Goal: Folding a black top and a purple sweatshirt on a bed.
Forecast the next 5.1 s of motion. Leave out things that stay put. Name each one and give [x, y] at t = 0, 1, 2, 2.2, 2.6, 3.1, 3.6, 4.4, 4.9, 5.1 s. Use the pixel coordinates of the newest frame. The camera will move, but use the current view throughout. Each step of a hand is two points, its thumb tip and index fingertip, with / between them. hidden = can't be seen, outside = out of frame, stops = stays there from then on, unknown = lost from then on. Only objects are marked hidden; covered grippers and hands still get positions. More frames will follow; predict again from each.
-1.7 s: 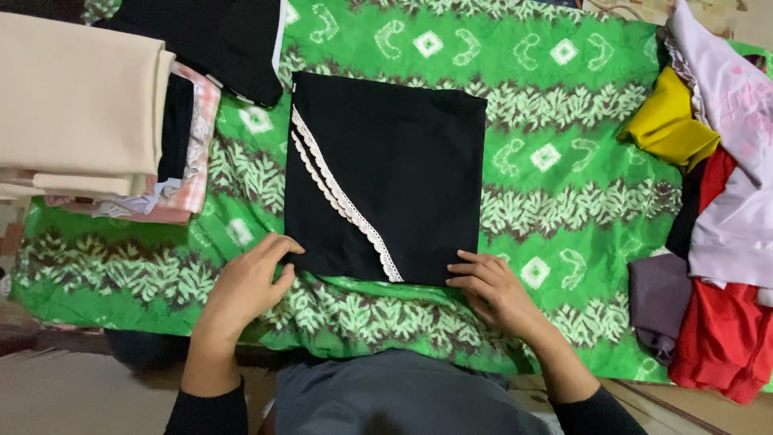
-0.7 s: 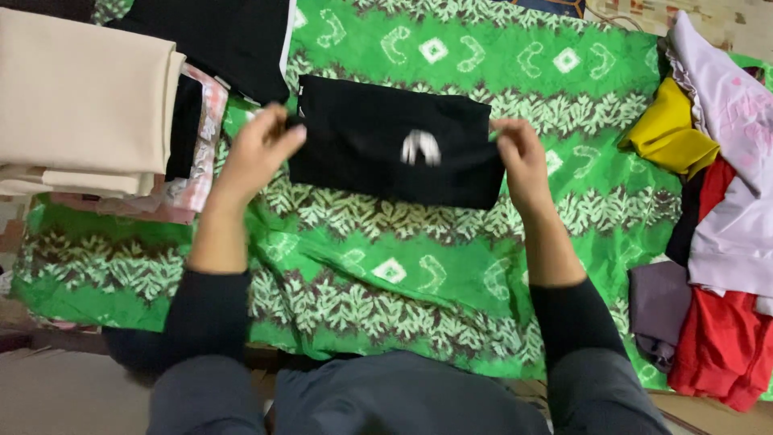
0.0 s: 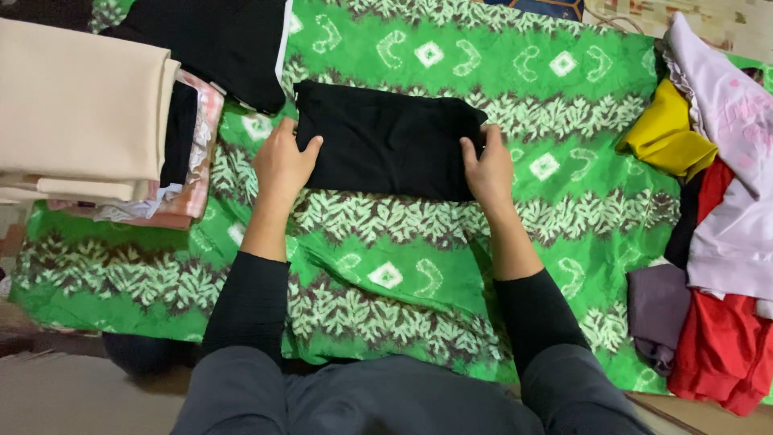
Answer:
black top with white lace trim: [389, 141] [424, 187] stops
left hand: [318, 139]/[293, 124] [346, 173]/[325, 142] [416, 172]/[415, 138] stops
right hand: [462, 141]/[481, 132] [517, 173]/[527, 164] [437, 168]/[458, 133] [478, 154]/[498, 133] [472, 156]/[490, 138] [470, 157]/[489, 139] [471, 157]/[489, 138] [470, 157]/[488, 139] [522, 157]/[527, 151] [527, 153]/[534, 144]

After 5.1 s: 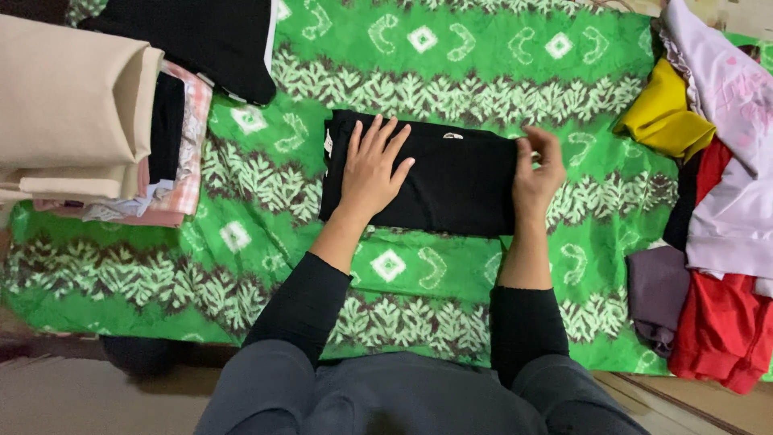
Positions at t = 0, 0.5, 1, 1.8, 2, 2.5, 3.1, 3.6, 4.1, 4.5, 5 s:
black top with white lace trim: [422, 175] [422, 175] [422, 175] [428, 171] [428, 169] [440, 172] [427, 176] [416, 175] stops
left hand: [412, 160]/[407, 125] [422, 173]/[424, 137] [356, 157]/[329, 122] [361, 153]/[343, 127] [361, 151]/[322, 114] [369, 153]/[324, 108] [387, 158]/[392, 146] [374, 146]/[392, 143] [385, 163]/[382, 139] [387, 157]/[362, 122] [425, 169]/[412, 123]
right hand: [524, 140]/[531, 131] [415, 169]/[429, 130] [414, 167]/[436, 127] [514, 158]/[538, 143] [509, 167]/[526, 167] [525, 164]/[522, 153] [446, 165]/[481, 109] [384, 180]/[413, 117] [390, 165]/[391, 126] [391, 165]/[392, 126] [392, 166]/[400, 126]

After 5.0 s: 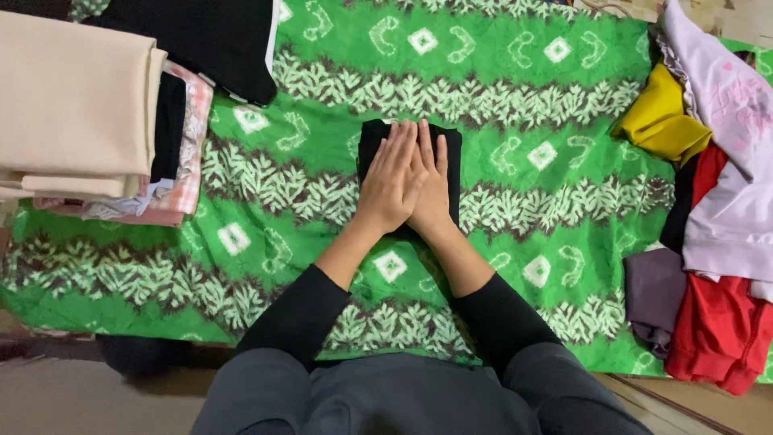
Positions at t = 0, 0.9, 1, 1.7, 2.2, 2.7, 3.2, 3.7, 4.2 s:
black top with white lace trim: [409, 180] [409, 180] [409, 180] [409, 180] [409, 180] [409, 180] [409, 180] [419, 180] [343, 77]
left hand: [426, 171]/[413, 125] [408, 167]/[401, 126] [408, 167]/[400, 127] [402, 166]/[401, 127] [400, 161]/[393, 119] [420, 175]/[418, 134] [399, 171]/[368, 116] [407, 176]/[398, 154] [297, 77]/[291, 65]
right hand: [393, 168]/[401, 127] [403, 165]/[416, 129] [403, 164]/[416, 129] [400, 165]/[417, 126] [432, 152]/[460, 116] [418, 178]/[426, 136] [454, 169]/[471, 135] [458, 166]/[473, 136] [470, 162]/[481, 135]

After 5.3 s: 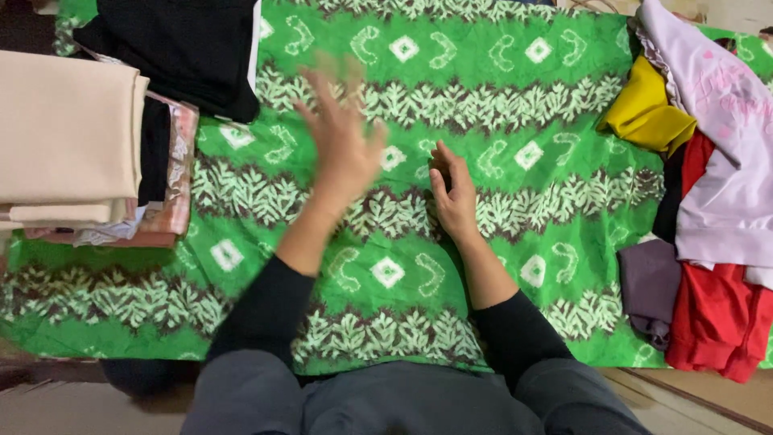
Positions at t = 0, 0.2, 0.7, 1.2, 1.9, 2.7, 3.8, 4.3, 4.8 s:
light purple sweatshirt: [725, 139] [725, 139] [725, 139] [726, 108] [496, 184] [471, 183] [393, 190] [393, 93] [475, 143]
left hand: [373, 117]/[343, 64] [412, 201]/[399, 159] [411, 199]/[397, 157] [410, 202]/[398, 159] [363, 163]/[376, 139] [404, 187]/[413, 168] [351, 109]/[355, 104] [329, 66]/[334, 48] [408, 209]/[421, 176]
right hand: [433, 171]/[440, 143] [424, 173]/[428, 147] [630, 131]/[656, 119] [733, 150]/[742, 152] [396, 243]/[383, 227] [500, 161]/[488, 164] [410, 292]/[389, 284] unknown

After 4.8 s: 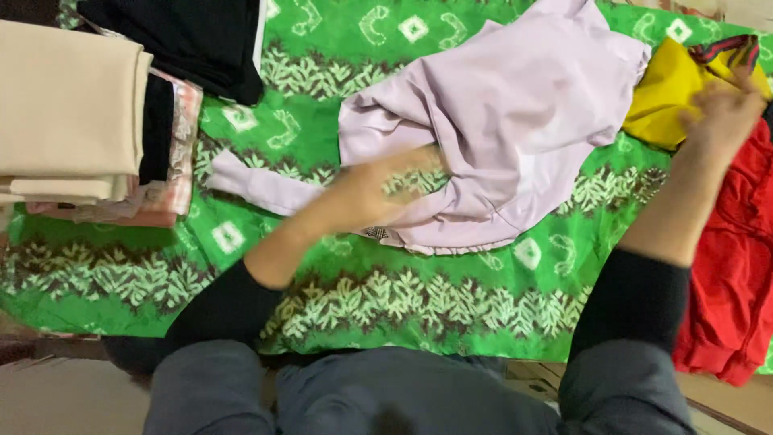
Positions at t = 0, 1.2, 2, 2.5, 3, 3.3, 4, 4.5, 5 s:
light purple sweatshirt: [495, 133] [481, 161] [462, 177] [479, 179] [456, 134] [451, 147] [447, 151] [444, 162] [443, 155]
left hand: [423, 197]/[437, 164] [280, 222]/[299, 200] [384, 124]/[396, 76] [360, 141]/[353, 113] unknown
right hand: [719, 87]/[735, 72] [711, 216]/[729, 207] [584, 56]/[603, 56] [674, 107]/[669, 102] [682, 4]/outside [578, 134]/[604, 111] [606, 251]/[613, 242] [599, 286]/[606, 266] [562, 261]/[583, 239]

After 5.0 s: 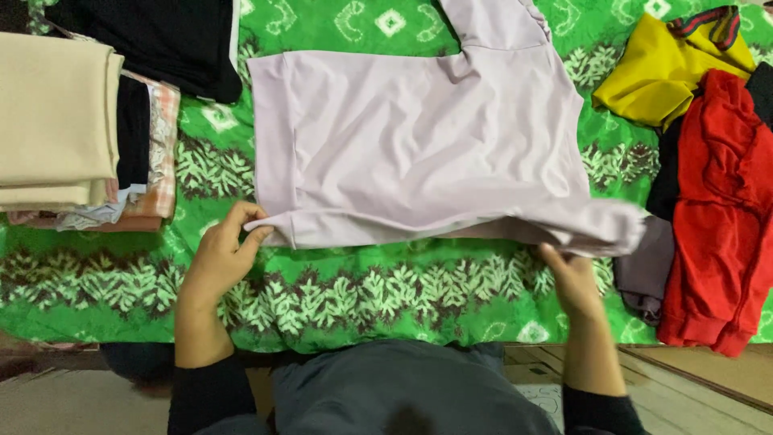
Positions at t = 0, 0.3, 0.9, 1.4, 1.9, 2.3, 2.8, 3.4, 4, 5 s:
light purple sweatshirt: [423, 147] [422, 151] [421, 157] [424, 153] [422, 155] [422, 155] [413, 152] [429, 125] [422, 126] [419, 130]
left hand: [270, 229]/[263, 218] [254, 208]/[252, 202] [260, 116]/[252, 90] [283, 55]/[277, 40] [353, 152]/[326, 102] [387, 238]/[370, 180] [291, 258]/[281, 235] [276, 141]/[254, 112] [265, 182]/[236, 133] [272, 182]/[265, 152]
right hand: [549, 246]/[569, 223] [620, 228]/[608, 215] [610, 129]/[622, 117] [574, 38]/[584, 37] [502, 146]/[526, 108] [463, 216]/[480, 171] [590, 287]/[602, 277] [691, 77]/[684, 47] [602, 187]/[611, 182] [581, 174]/[587, 172]

